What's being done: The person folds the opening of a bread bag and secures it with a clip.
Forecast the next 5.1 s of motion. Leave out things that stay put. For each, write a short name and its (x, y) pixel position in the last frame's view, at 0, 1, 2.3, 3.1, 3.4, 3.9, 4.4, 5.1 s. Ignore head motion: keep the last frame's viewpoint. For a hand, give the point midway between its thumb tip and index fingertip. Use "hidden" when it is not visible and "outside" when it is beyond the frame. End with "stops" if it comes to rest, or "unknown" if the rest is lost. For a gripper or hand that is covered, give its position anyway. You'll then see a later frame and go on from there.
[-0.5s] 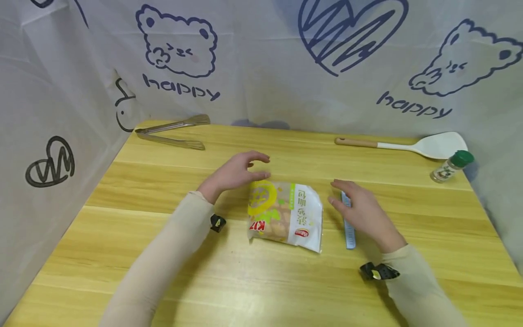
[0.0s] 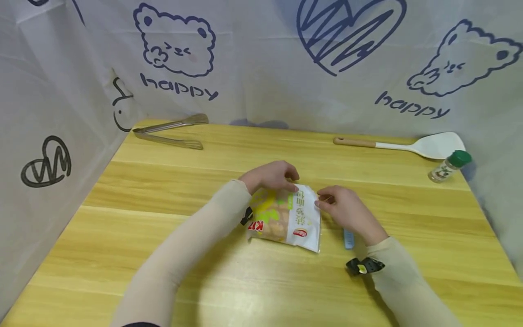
bag of bread: (285, 215) (286, 213) (298, 202) (298, 203) (299, 203) (299, 203) (299, 203) (301, 199)
left hand: (294, 183) (294, 176) (300, 171) (298, 169) (298, 169) (300, 170) (302, 174) (302, 174)
right hand: (313, 196) (312, 186) (315, 179) (312, 178) (315, 176) (312, 179) stops

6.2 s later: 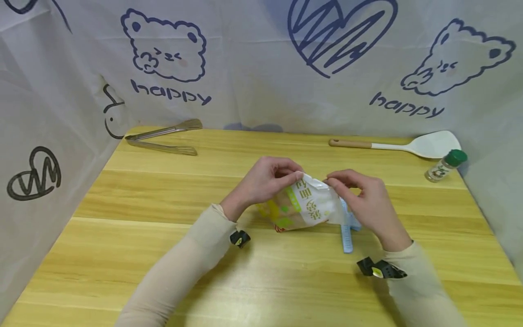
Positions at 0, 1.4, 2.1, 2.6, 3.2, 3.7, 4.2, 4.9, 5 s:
light blue bag clip: (347, 222) (353, 226) (360, 190) (363, 189) (357, 202) (355, 203) (355, 203) (349, 201) (349, 200)
right hand: (324, 179) (348, 212) (359, 180) (365, 181) (357, 192) (356, 191) (355, 191) (350, 189) (349, 188)

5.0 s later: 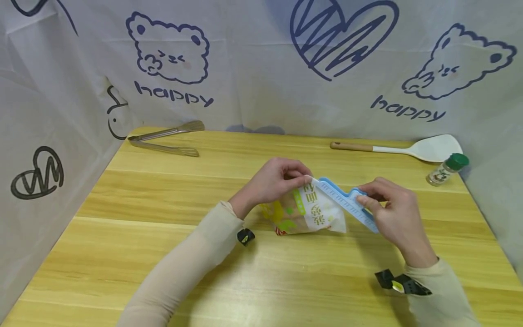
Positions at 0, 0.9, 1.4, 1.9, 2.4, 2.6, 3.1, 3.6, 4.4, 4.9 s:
light blue bag clip: (350, 203) (346, 199) (343, 197) (339, 193) (337, 190) (336, 190) (334, 188) (332, 187) stops
right hand: (350, 190) (347, 187) (344, 185) (342, 183) (341, 181) (340, 180) (338, 179) (336, 177) (335, 175) (333, 174)

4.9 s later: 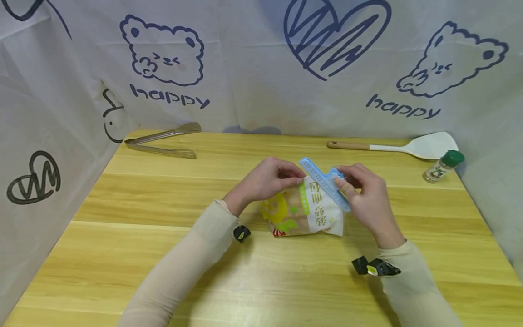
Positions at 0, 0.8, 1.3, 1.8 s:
bag of bread: (302, 208) (300, 208) (291, 213) hidden
left hand: (299, 180) (277, 183) (270, 178) unknown

